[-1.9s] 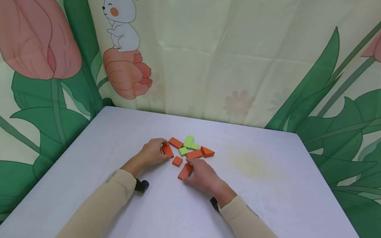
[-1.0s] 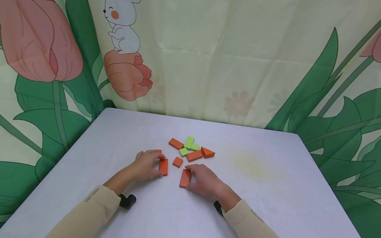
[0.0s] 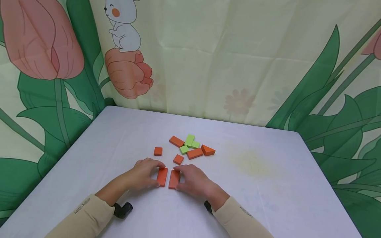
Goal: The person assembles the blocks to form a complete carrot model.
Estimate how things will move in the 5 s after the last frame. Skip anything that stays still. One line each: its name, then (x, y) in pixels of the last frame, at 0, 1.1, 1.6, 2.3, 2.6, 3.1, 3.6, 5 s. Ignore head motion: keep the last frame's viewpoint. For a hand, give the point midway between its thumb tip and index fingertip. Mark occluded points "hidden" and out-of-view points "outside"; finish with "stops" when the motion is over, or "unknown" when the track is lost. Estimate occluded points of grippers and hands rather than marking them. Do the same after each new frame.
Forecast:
orange rectangular block: (174, 179) (165, 179) stops
orange rectangular block: (195, 153) (195, 153) (195, 153) (192, 155) (192, 156) (190, 155) (189, 155) (178, 179)
right hand: (175, 179) (167, 178) (188, 157) (193, 155) (193, 155) (193, 154) (191, 155) (179, 179)

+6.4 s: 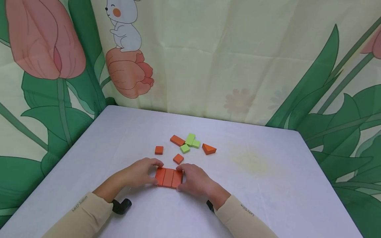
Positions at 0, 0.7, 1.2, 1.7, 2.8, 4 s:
green rectangular block: (190, 139) (190, 139) (190, 139) (190, 139) (193, 138) (180, 140)
left hand: (163, 175) (165, 148) (173, 147) (190, 139) (193, 138) (179, 139)

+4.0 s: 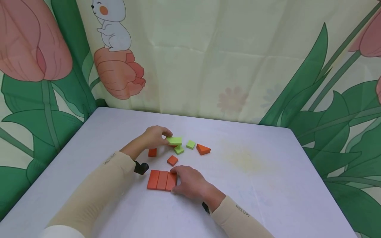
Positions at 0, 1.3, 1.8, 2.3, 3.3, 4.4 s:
green rectangular block: (174, 141) (162, 162) (166, 164) stops
left hand: (172, 140) (161, 162) (163, 164) (163, 165) (156, 177) (173, 145)

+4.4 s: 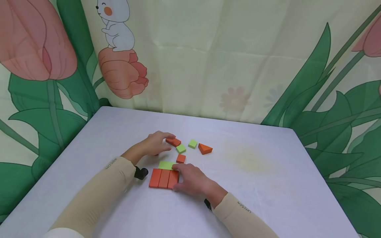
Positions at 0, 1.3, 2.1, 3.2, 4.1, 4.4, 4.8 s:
green square block: (181, 149) (174, 149) (158, 153) (157, 158) stops
orange rectangular block: (174, 141) (168, 135) (167, 138) stops
left hand: (175, 144) (174, 149) (157, 154) (157, 160) (159, 168) stops

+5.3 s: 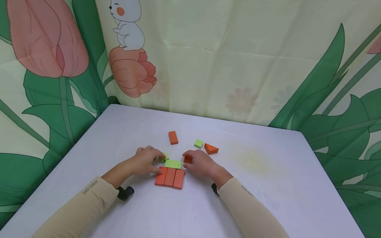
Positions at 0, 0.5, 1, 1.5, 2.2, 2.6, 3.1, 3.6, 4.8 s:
green square block: (199, 143) (198, 144) (197, 145) (191, 147) (188, 146) (185, 146) (185, 154) (184, 159) (185, 160)
orange square block: (188, 159) (192, 163) (192, 163) (192, 163) (192, 163) (192, 163) (192, 163) hidden (197, 161)
right hand: (185, 161) (194, 150) (196, 148) (194, 146) (189, 144) (187, 145) (186, 153) (186, 158) (198, 160)

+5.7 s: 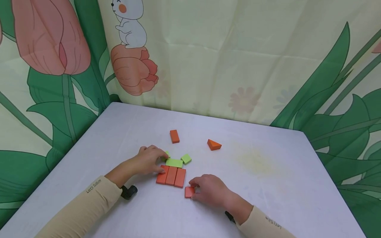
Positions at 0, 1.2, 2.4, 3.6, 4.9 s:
orange square block: (190, 192) (175, 195) (174, 190) stops
orange square block: hidden hidden hidden (154, 153) (159, 178)
left hand: (168, 166) (168, 166) (168, 166) (157, 153) (160, 179)
right hand: (193, 193) (177, 194) (177, 185) (175, 180) (174, 180)

